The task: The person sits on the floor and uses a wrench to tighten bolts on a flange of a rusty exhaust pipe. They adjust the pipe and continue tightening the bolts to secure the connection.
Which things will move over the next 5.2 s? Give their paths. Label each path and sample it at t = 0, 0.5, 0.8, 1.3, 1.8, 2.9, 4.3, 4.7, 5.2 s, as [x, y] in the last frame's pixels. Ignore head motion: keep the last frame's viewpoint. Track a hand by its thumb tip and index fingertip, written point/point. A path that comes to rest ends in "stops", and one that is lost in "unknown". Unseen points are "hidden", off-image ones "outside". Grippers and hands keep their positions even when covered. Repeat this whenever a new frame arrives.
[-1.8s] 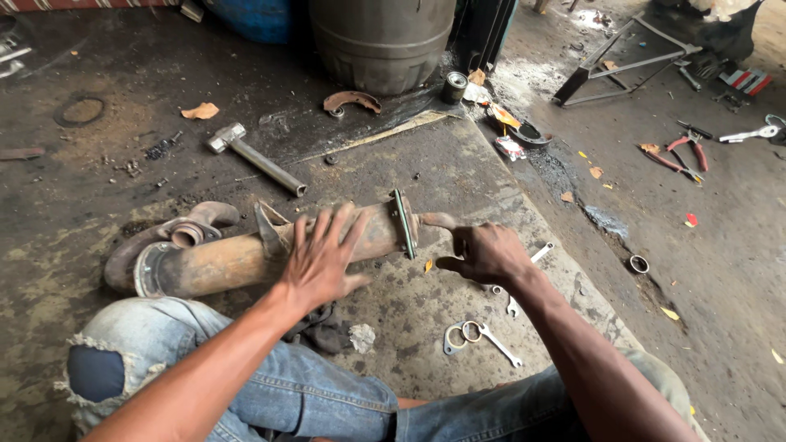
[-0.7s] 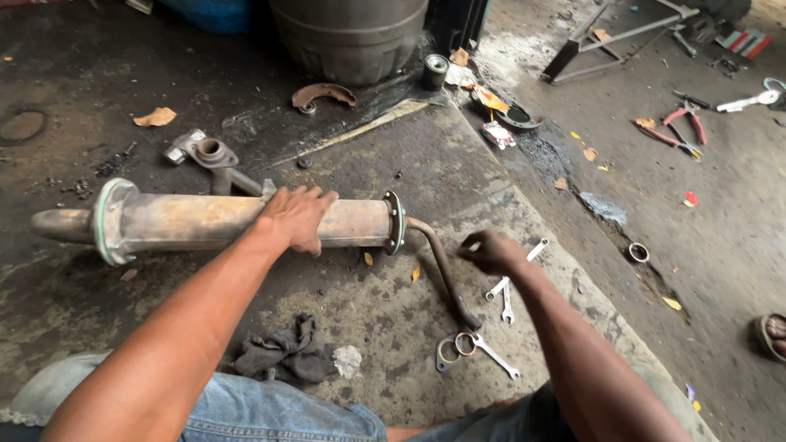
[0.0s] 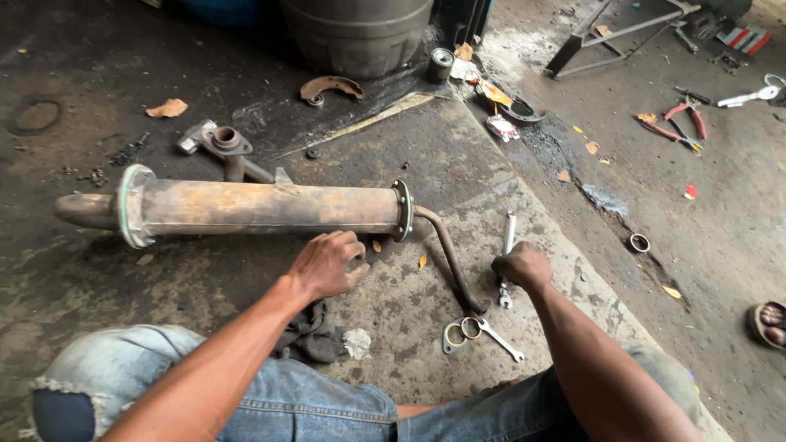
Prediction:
long silver ring wrench: [508, 248] [488, 235] [409, 221] [420, 218] [410, 217] [432, 267] [449, 268] [431, 290] [428, 287]
short silver open-end wrench: [505, 287] [484, 262] [402, 252] [375, 248] [367, 247] [394, 243] [396, 249] [397, 260] [403, 257]
left hand: [363, 270]/[357, 257] [368, 263]/[360, 257] [410, 271]/[408, 253] [380, 246]/[391, 240] [372, 240]/[382, 241] [395, 247]/[399, 254] [385, 271]/[398, 269] [400, 250]/[400, 251] [401, 238]/[387, 218]
right hand: [507, 267]/[515, 268] [486, 239]/[491, 255] [415, 241]/[407, 247] [442, 219]/[417, 231] [428, 262]/[413, 221] [423, 267]/[425, 242] [414, 234]/[405, 243] [418, 249]/[417, 234] [408, 247]/[407, 238]

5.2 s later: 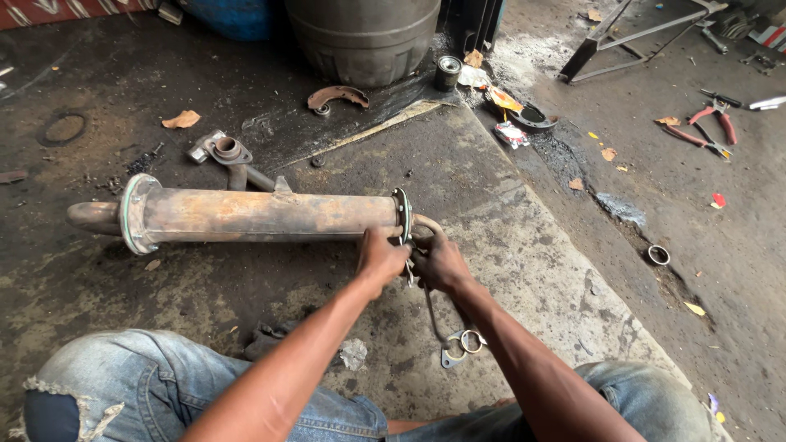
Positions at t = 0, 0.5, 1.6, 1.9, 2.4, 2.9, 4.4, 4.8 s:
long silver ring wrench: [429, 297] [439, 279] [444, 288] [440, 283] [438, 284] [437, 281] [433, 295] [437, 287]
short silver open-end wrench: [408, 264] [391, 253] [395, 246] [401, 240] [402, 245] [402, 250] [410, 239] [404, 256]
left hand: [406, 245]/[393, 224] [388, 276]/[386, 239] [400, 235]/[398, 232] [405, 227]/[405, 224] [407, 227]/[409, 226] [394, 264]/[393, 259] [416, 233]/[413, 244] [404, 280]/[401, 278]
right hand: [413, 254]/[414, 245] [415, 243]/[412, 247] [422, 242]/[416, 244] [423, 241]/[416, 246] [420, 243]/[414, 243] [416, 240]/[411, 246] [415, 249]/[412, 247] [417, 242]/[414, 243]

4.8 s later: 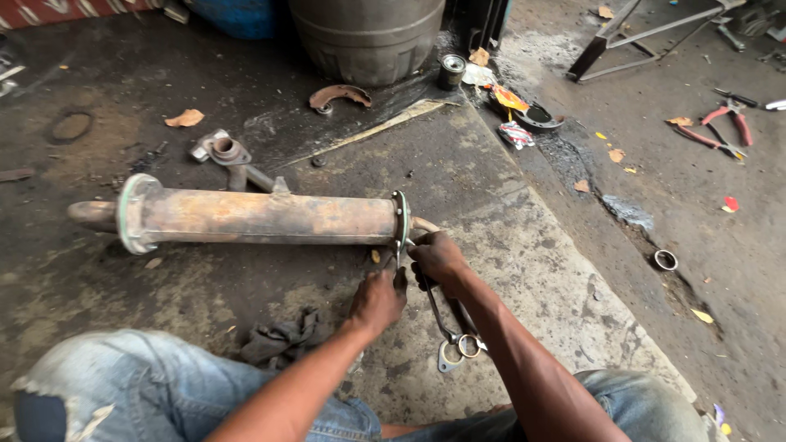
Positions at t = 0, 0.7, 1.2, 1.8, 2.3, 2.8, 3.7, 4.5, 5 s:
short silver open-end wrench: [398, 260] [396, 268] [404, 227] [406, 231] [401, 247] [397, 260] hidden [410, 227] [413, 262]
left hand: [397, 285]/[394, 282] [395, 259]/[397, 266] [411, 230]/[411, 233] [407, 229]/[407, 239] [402, 268]/[395, 251] [392, 265]/[394, 297] [406, 232]/[404, 236] [413, 221]/[411, 233] [406, 251]/[406, 266]

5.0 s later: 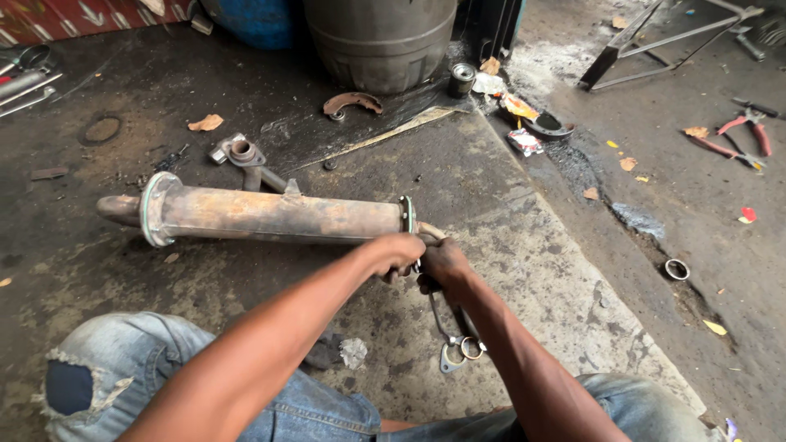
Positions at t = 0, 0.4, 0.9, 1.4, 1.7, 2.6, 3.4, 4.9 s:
long silver ring wrench: [434, 303] [429, 299] [433, 299] [403, 326] [396, 322] [385, 297] [403, 287] [378, 308]
short silver open-end wrench: [416, 262] [402, 258] [403, 256] [400, 283] [404, 266] [412, 254] [412, 257] hidden
left hand: [410, 251]/[410, 265] [403, 271]/[397, 255] [396, 262]/[397, 271] [400, 266]/[404, 278] [399, 284]/[400, 291] [391, 257]/[394, 258] [398, 251]/[405, 253] [388, 247]/[385, 261]
right hand: [419, 250]/[414, 259] [414, 252]/[411, 258] [417, 257]/[414, 245] [413, 267]/[408, 263] [405, 266]/[393, 275] [412, 260]/[413, 245] [413, 263]/[421, 250] [406, 265]/[420, 232]

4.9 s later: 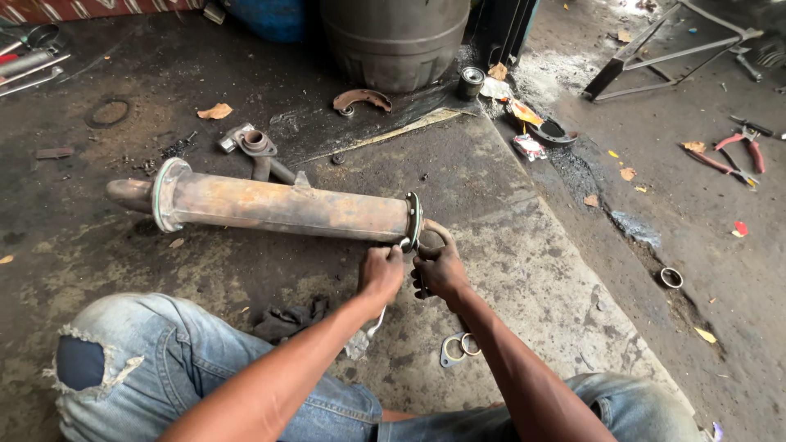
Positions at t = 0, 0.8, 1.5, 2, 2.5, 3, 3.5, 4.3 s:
long silver ring wrench: [384, 301] [402, 297] [397, 290] [395, 292] [403, 287] [395, 292] [382, 278] [401, 278]
left hand: [397, 241]/[393, 255] [407, 253]/[405, 268] [402, 261]/[402, 259] [405, 254]/[405, 266] [409, 249]/[407, 255] [405, 261]/[402, 247] [392, 249]/[400, 253] [407, 242]/[408, 254]
right hand: [415, 259]/[430, 228] [412, 255]/[412, 265] [414, 259]/[412, 265] [416, 268]/[414, 269] [414, 265]/[412, 267] stops

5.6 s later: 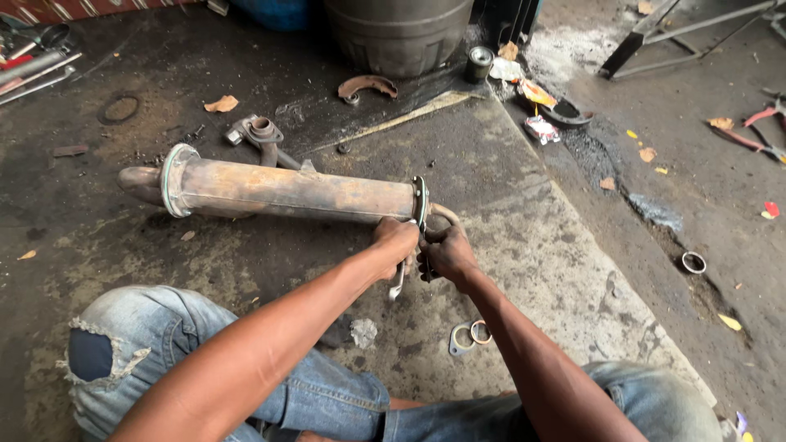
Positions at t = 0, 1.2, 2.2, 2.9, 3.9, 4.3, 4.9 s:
long silver ring wrench: [403, 264] [407, 228] [377, 268] [391, 223] [419, 239] [398, 286] [401, 277]
left hand: [410, 232]/[411, 241] [411, 225]/[419, 228] [398, 243]/[395, 244] [407, 219]/[414, 221] [421, 228]/[422, 236] [398, 281]/[391, 233] [401, 252]/[405, 257]

